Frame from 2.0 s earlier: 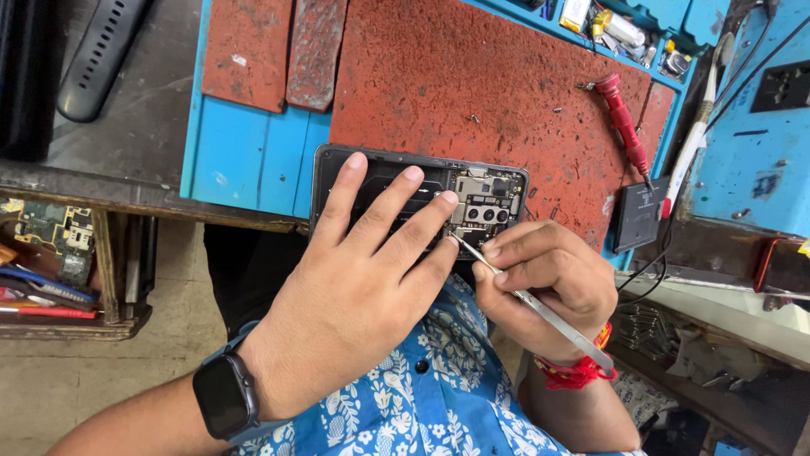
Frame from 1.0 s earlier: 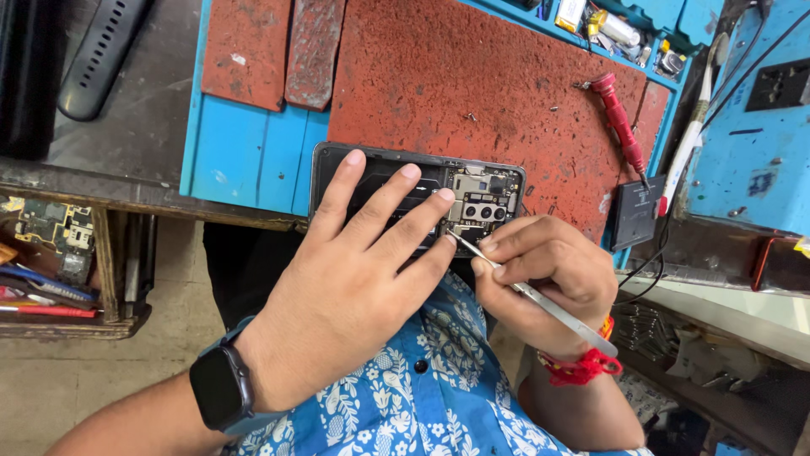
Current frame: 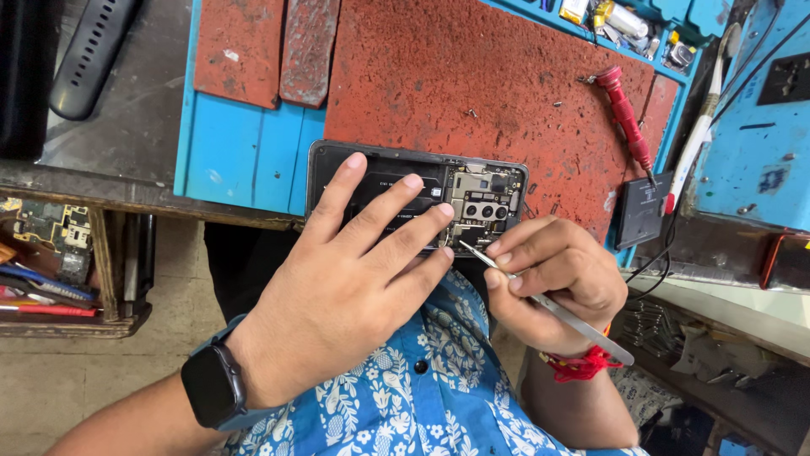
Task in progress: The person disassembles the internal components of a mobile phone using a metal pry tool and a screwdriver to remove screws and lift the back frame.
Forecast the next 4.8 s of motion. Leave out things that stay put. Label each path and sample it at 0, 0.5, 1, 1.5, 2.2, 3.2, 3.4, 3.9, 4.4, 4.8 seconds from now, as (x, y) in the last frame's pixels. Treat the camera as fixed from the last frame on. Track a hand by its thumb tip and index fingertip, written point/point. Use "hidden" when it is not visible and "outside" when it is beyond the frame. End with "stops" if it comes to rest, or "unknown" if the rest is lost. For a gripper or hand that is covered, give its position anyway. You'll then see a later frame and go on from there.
metal tweezers: (545, 301) (536, 304) (533, 304) (532, 305) (534, 301) (531, 301) (530, 302) (528, 318) (508, 322) (495, 414)
left hand: (417, 288)/(440, 253) (422, 287)/(439, 250) (425, 285)/(440, 253) (425, 286)/(438, 250) (419, 288)/(438, 247) (423, 287)/(440, 251) (422, 288)/(439, 252) (391, 285)/(416, 257) (391, 284)/(413, 259) (360, 255)/(363, 240)
right hand: (487, 273)/(523, 286) (477, 272)/(508, 283) (476, 272)/(506, 282) (476, 269)/(506, 282) (476, 267)/(509, 281) (472, 268)/(504, 281) (472, 268)/(504, 281) (471, 281)/(504, 301) (455, 280)/(484, 301) (454, 330)/(428, 312)

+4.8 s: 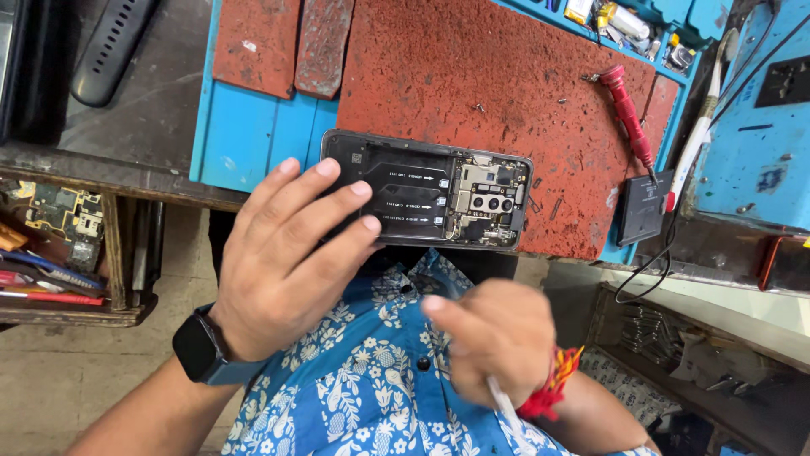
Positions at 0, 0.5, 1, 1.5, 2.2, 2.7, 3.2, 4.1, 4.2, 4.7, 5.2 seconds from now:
metal tweezers: (499, 395) (444, 355) (489, 348) (513, 346) (498, 313) (486, 311) (485, 309) (493, 308) (492, 308) (494, 308) (484, 308)
left hand: (368, 239)/(372, 223) (358, 241)/(363, 218) (361, 243)/(369, 222) (399, 269)/(426, 245) (407, 265)/(428, 244) (407, 264)/(427, 243) (412, 262)/(427, 245) (413, 269)/(431, 239) stops
right hand: (458, 316)/(434, 295) (416, 296)/(420, 233) (448, 287)/(449, 234) (463, 288)/(459, 272) (456, 279)/(491, 293) (450, 276)/(476, 297) (448, 274)/(476, 293) (453, 270)/(484, 289) (450, 268)/(482, 288) (453, 273)/(484, 292) (447, 269)/(472, 290)

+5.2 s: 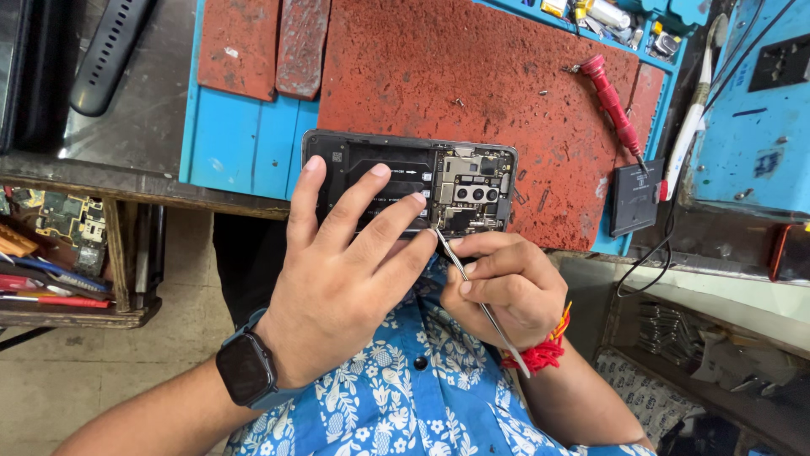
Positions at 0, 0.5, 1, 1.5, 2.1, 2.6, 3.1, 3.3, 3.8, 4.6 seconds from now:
metal tweezers: (483, 304) (512, 307) (609, 310) (594, 304) (539, 258) (543, 239) (545, 243) (543, 242) (542, 241) (542, 248)
left hand: (410, 263)/(426, 235) (407, 270)/(430, 232) (401, 268)/(439, 225) (464, 257)/(482, 197) (440, 231)/(473, 189) (439, 230)/(471, 193) (439, 229)/(468, 196) (438, 230)/(470, 196) (439, 228)/(470, 194) (444, 235)/(472, 197)
right hand: (446, 267)/(470, 287) (473, 273)/(503, 289) (591, 265)/(623, 272) (581, 240)/(578, 234) (493, 245)/(493, 204) (492, 240)/(491, 205) (490, 236)/(501, 197) (492, 237)/(495, 199) stops

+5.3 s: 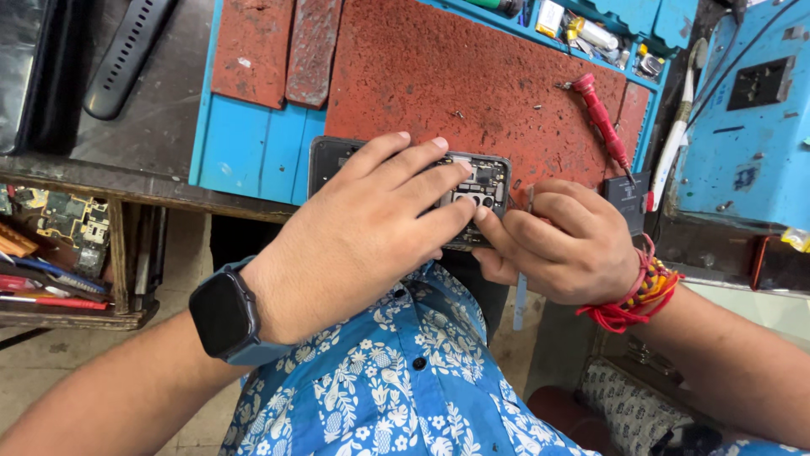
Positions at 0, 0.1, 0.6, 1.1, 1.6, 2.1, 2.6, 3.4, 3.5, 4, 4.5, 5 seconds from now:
metal tweezers: (524, 258) (521, 260) (540, 264) (545, 254) (547, 249) (597, 271) (595, 253) (579, 251) (579, 251) (604, 261) (541, 230) (531, 239)
opened smartphone: (409, 195) (407, 193) (414, 201) (430, 200) (431, 197) (420, 200) (421, 204) (419, 203) (420, 203) (420, 207) stops
left hand: (435, 236)/(471, 197) (433, 251)/(473, 191) (439, 267)/(478, 189) (460, 264)/(461, 195) (457, 260)/(452, 190) (434, 275)/(480, 182) (442, 261)/(441, 165) (446, 264)/(444, 175) (446, 263)/(444, 173) (443, 268)/(447, 179) stops
right hand: (481, 245)/(476, 212) (480, 243)/(476, 212) (488, 251)/(500, 214) (493, 248)/(503, 214) (488, 247)/(503, 210) (559, 259)/(553, 219) (561, 208)/(573, 193) (543, 203)/(554, 194) (544, 204)/(555, 195) (581, 215)/(597, 219) (497, 211)/(530, 222) (481, 211)/(513, 223)

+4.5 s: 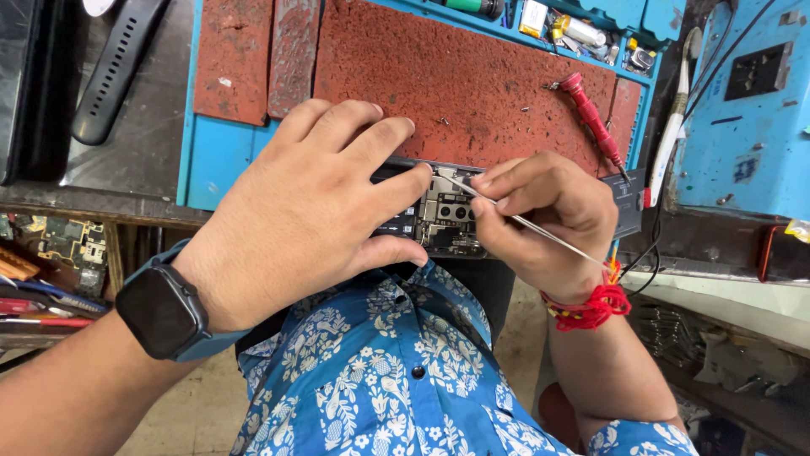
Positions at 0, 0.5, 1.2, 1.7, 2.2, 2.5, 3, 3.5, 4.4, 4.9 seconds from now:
metal tweezers: (521, 220) (511, 230) (512, 229) (512, 229) (511, 229) (514, 229) (516, 228) (516, 227) (515, 229) (511, 233)
right hand: (476, 204)/(508, 213) (460, 205)/(491, 214) (461, 204)/(492, 213) (463, 206)/(493, 216) (461, 206)/(493, 215) (463, 204)/(495, 213) (467, 205)/(497, 215) (465, 206)/(496, 213) (464, 208)/(495, 215) (462, 211)/(491, 217)

